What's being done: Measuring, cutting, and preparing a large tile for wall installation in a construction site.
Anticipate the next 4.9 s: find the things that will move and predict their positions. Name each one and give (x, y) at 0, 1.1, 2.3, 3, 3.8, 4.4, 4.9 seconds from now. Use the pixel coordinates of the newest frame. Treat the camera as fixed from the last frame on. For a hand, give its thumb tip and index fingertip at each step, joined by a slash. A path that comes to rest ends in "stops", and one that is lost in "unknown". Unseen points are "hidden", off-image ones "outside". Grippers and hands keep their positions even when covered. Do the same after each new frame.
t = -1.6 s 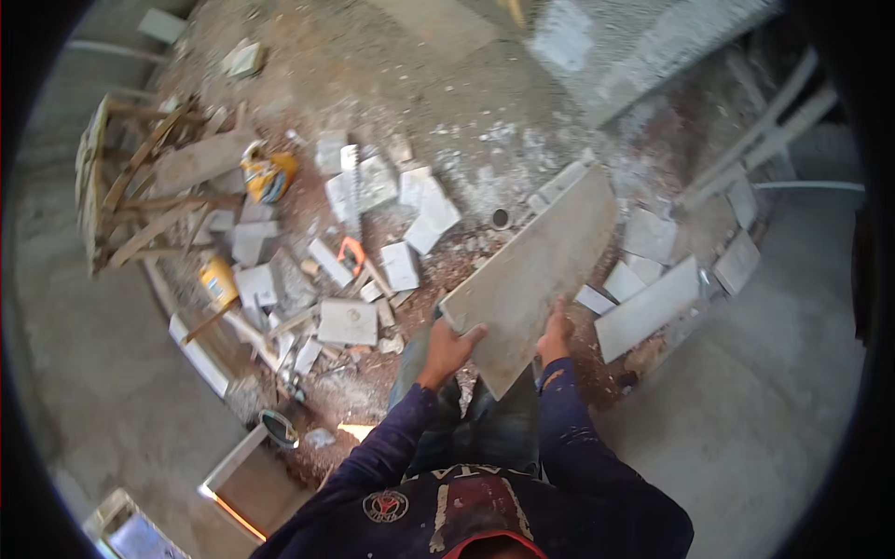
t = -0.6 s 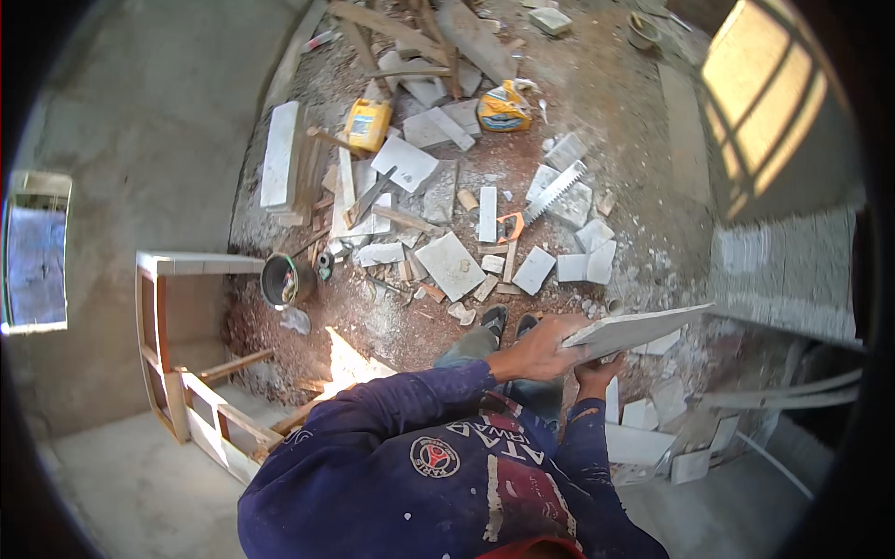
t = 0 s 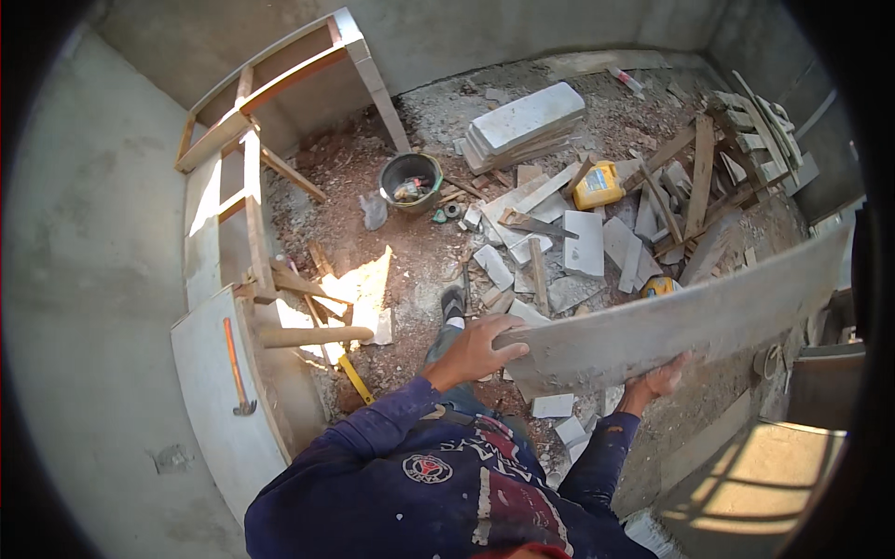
long stained wooden board: (678, 324) (512, 173) (515, 177) (461, 166) (434, 161) (392, 169) (520, 142)
left hand: (524, 347)/(519, 323) (463, 222)/(455, 233) (467, 232)/(459, 241) (425, 224)/(423, 222) (347, 224)/(362, 211) (323, 130)/(334, 118) (464, 203)/(458, 206)
right hand: (684, 349)/(672, 345) (530, 187)/(534, 199) (532, 192)/(535, 203) (455, 177)/(467, 173) (486, 129)/(490, 113) (486, 214)/(498, 231) (526, 165)/(534, 177)

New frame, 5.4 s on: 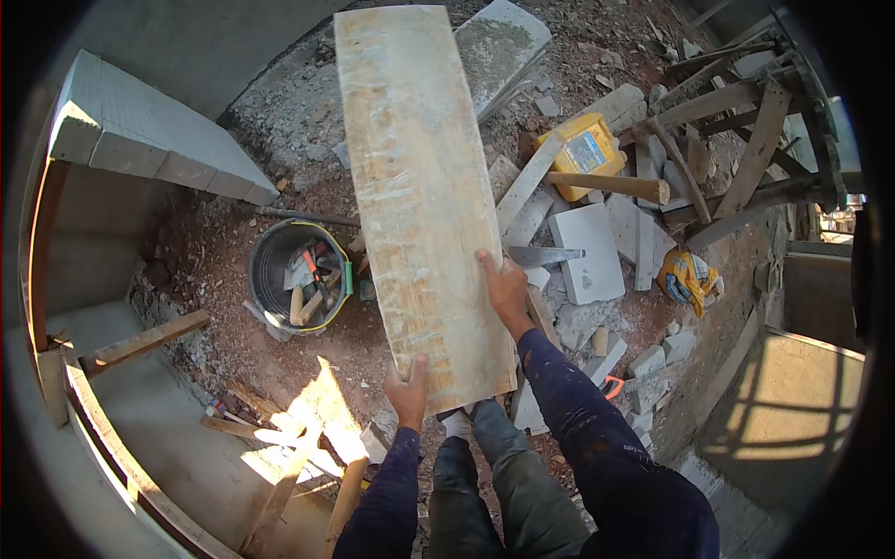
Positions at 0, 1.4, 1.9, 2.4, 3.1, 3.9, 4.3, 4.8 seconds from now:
long stained wooden board: (422, 210) (350, 329) (272, 369) (266, 354) (357, 382) (383, 225) (416, 100) (424, 128)
left hand: (426, 353)/(416, 351) (380, 550)/(374, 551) outside (308, 558)/(308, 556) outside/(346, 553) (120, 332)/(126, 294) (132, 70)/(154, 58) (242, 34)/(255, 37)
right hand: (481, 250)/(495, 268) (307, 359)/(313, 337) (168, 400)/(182, 385) (154, 345)/(165, 344) (268, 409)/(276, 390) (426, 219)/(442, 215) (514, 66)/(512, 76) (429, 92)/(435, 109)

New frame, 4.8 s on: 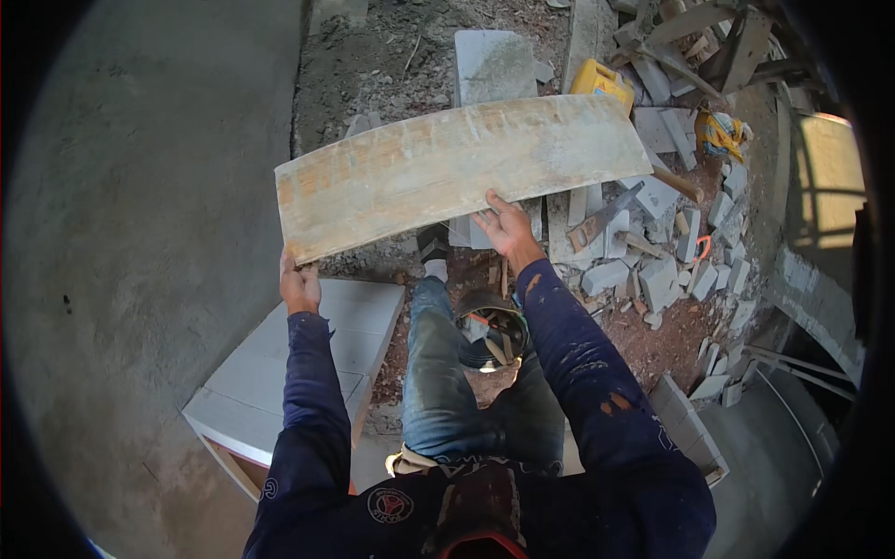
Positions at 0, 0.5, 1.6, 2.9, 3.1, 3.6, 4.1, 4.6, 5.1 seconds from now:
long stained wooden board: (459, 168) (533, 120) (476, 219) (476, 211) stops
pink and teal tape measure with yellow blade: hidden hidden hidden (540, 318) (521, 305) (442, 234) (441, 214) (450, 215) (452, 215)
left hand: (284, 260)/(289, 246) (436, 295)/(431, 294) (333, 210)/(322, 211) (524, 317)/(516, 307) (534, 304)/(525, 288) (389, 236)/(386, 233) (322, 218)/(321, 217) (328, 215)/(328, 213) (328, 212)/(327, 210)
right hand: (488, 194)/(492, 191) (568, 130)/(566, 129) (537, 229)/(539, 227) (525, 325)/(539, 309) (519, 322)/(527, 293) (535, 234)/(536, 234) (601, 216)/(601, 215) (622, 223)/(618, 221) (631, 226)/(628, 226)

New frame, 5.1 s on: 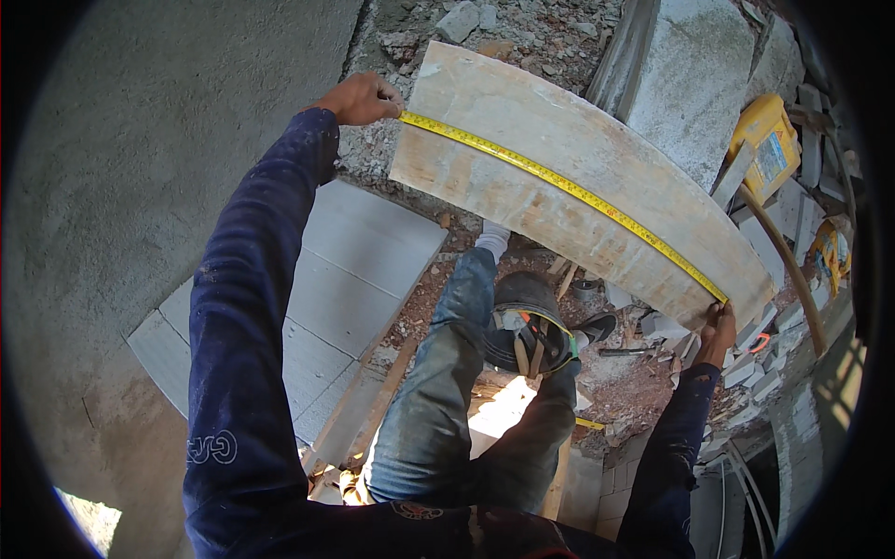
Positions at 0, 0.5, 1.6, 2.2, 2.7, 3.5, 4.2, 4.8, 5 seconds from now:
long stained wooden board: (580, 179) (580, 179) (580, 179) (580, 179) (580, 179) (580, 179) (580, 179) (613, 192) (589, 204)
pink and teal tape measure with yellow blade: (566, 186) (566, 187) (557, 201) (585, 207) (593, 203) (592, 204) (572, 305) (590, 298) (590, 298)
hand saw with wooden handle: hidden hidden hidden hidden hidden hidden (661, 270) (664, 305) (664, 319)
left hand: (396, 110)/(395, 107) (397, 113)/(396, 109) (345, 113)/(339, 114) (348, 117)/(345, 116) (348, 118)/(346, 117) (346, 121)/(344, 119) (602, 328)/(600, 301) (614, 273)/(613, 262) (584, 277)/(582, 256)
right hand: (728, 301)/(725, 298) (727, 302)/(723, 299) (704, 286)/(704, 284) (723, 288)/(721, 288) (731, 280)/(729, 280) (729, 285)/(727, 284) (612, 323)/(610, 318) (633, 279)/(645, 269) (634, 340)/(646, 330)

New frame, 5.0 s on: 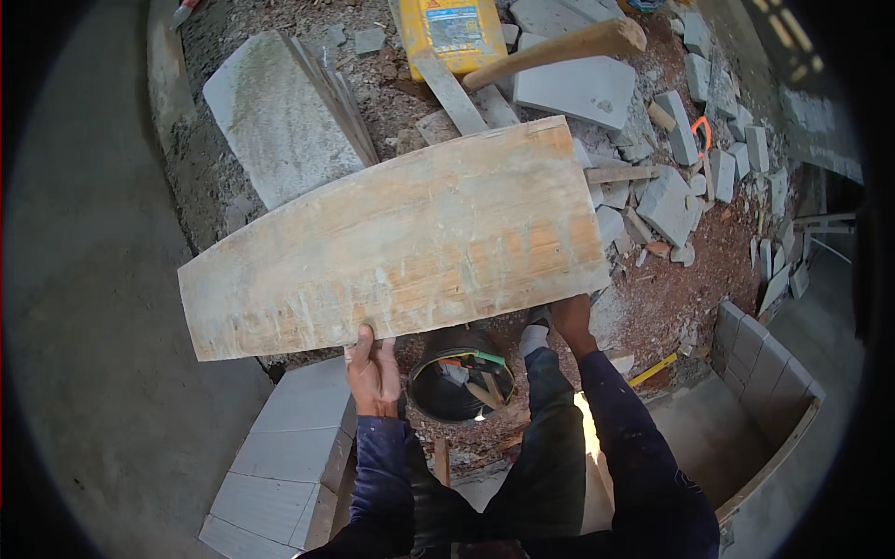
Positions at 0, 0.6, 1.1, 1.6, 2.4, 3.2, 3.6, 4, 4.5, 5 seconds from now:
long stained wooden board: (406, 245) (324, 149) (297, 148) (278, 168) (324, 175) (329, 178) (329, 178) (331, 180) (335, 187) (338, 196)
hand saw with wooden handle: (541, 251) (562, 297) (583, 256) (477, 157) (360, 119) (358, 116) (347, 103) (318, 78) (300, 58) (303, 57)
left hand: (362, 328)/(359, 313) (293, 219)/(292, 243) (305, 192)/(287, 169) (330, 181)/(297, 167) (312, 53)/(297, 50) (311, 49)/(295, 52) (312, 50)/(297, 55) (314, 50)/(301, 57) (317, 51)/(311, 47) (317, 56)/(315, 56)
right hand: (554, 291)/(556, 272) (584, 353)/(592, 328) (615, 313)/(621, 281) (537, 263)/(539, 215) (412, 203)/(421, 166) (407, 194)/(422, 158) (394, 169)/(405, 137) (361, 125)/(373, 94) (338, 87)/(350, 60) (339, 92)/(357, 68)

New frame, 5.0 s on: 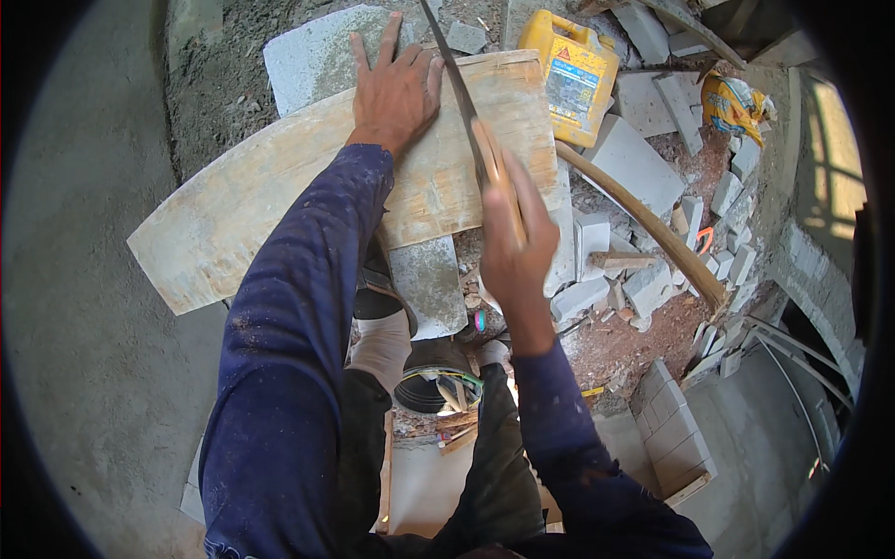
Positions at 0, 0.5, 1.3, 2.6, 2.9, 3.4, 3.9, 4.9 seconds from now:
long stained wooden board: (357, 168) (343, 176) (354, 174) (349, 176) (354, 171) (358, 174) (359, 178) (338, 178)
hand saw with wooden handle: (470, 119) (486, 191) (462, 97) (467, 113) (469, 87) (471, 78) (489, 113) (500, 243)
left hand: (437, 62)/(429, 54) (433, 65)/(420, 61) (444, 63)/(428, 62) (450, 70)/(434, 68) (460, 61)/(444, 56) (458, 62)/(443, 63) (461, 69)/(441, 68) (446, 86)/(428, 85)
right hand: (493, 192)/(512, 156) (509, 264)/(523, 225) (489, 149)/(505, 117) (498, 168)/(512, 141) (507, 141)/(514, 123) (494, 125)/(507, 101) (502, 143)/(514, 118) (534, 366)/(549, 311)

